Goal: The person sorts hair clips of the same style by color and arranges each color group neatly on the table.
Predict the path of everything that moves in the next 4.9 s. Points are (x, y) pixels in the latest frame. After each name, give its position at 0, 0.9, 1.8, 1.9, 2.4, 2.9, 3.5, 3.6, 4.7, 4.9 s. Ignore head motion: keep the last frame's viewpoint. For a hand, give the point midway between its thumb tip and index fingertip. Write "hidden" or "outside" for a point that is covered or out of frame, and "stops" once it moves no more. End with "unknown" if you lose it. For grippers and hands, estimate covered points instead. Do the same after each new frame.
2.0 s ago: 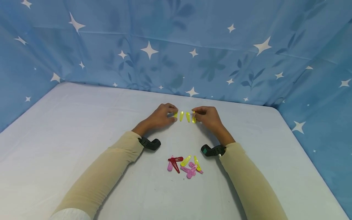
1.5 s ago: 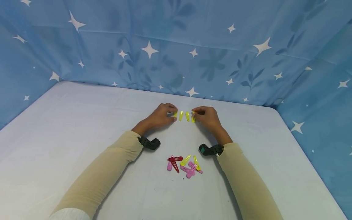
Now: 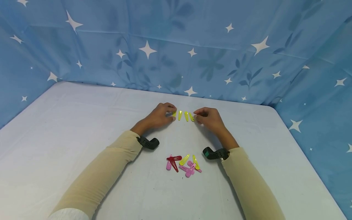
yellow hair clip: (184, 160) (184, 160) (184, 160) (184, 160) (184, 160) (182, 161) (182, 160) (182, 158) (193, 135) (194, 130)
right hand: (198, 116) (198, 124) (189, 143) (188, 146) (183, 158) (183, 162) (185, 161) (184, 159) (193, 131) (195, 127)

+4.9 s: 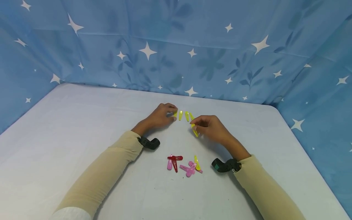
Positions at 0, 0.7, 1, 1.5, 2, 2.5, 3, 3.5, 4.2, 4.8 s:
yellow hair clip: (195, 130) (202, 120) (200, 118) (198, 117) stops
right hand: (195, 127) (203, 116) (201, 114) (200, 113) (201, 112) (200, 113) (200, 113) (202, 112) (205, 115) (205, 127)

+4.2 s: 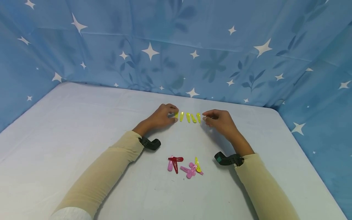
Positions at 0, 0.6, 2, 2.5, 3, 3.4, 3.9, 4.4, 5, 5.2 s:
yellow hair clip: (197, 164) (197, 164) (197, 164) (198, 165) (198, 165) (199, 163) (200, 160) (203, 152) (208, 134) (209, 132)
right hand: (206, 117) (206, 129) (201, 162) (199, 163) (199, 163) (199, 161) (199, 157) (203, 148) (211, 130) (212, 128)

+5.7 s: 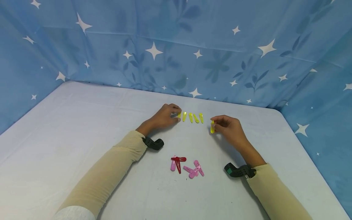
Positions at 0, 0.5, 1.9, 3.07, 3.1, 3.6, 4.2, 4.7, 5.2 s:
yellow hair clip: (212, 127) (212, 121) (207, 120) stops
left hand: (184, 115) (184, 115) (183, 115) (184, 114) (184, 114) (185, 114) (186, 120) (184, 139) (183, 157)
right hand: (215, 124) (215, 117) (210, 117) (213, 117) (213, 117) (213, 123) (207, 137) (198, 150) (189, 165)

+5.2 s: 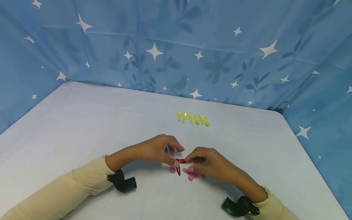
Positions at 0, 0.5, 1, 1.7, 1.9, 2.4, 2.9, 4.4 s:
pink hair clip: (173, 169) (173, 169) (173, 164) (173, 158) (174, 155) (173, 149) (174, 151) (178, 130)
pink hair clip: (187, 171) (187, 171) (187, 170) (191, 165) (191, 162) (197, 150) (200, 154) (188, 129)
left hand: (183, 159) (183, 163) (180, 166) (179, 157) (180, 152) (180, 145) (180, 146) (183, 124)
right hand: (189, 167) (187, 170) (188, 172) (192, 167) (192, 161) (196, 152) (199, 150) (192, 125)

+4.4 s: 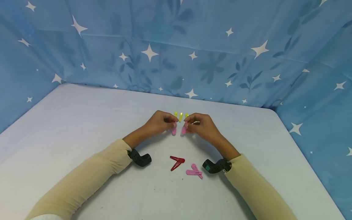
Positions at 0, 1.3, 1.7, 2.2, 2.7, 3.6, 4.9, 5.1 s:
right hand: (188, 124) (183, 125) (183, 123) (185, 123) (188, 129) (190, 147) (190, 171) (190, 171)

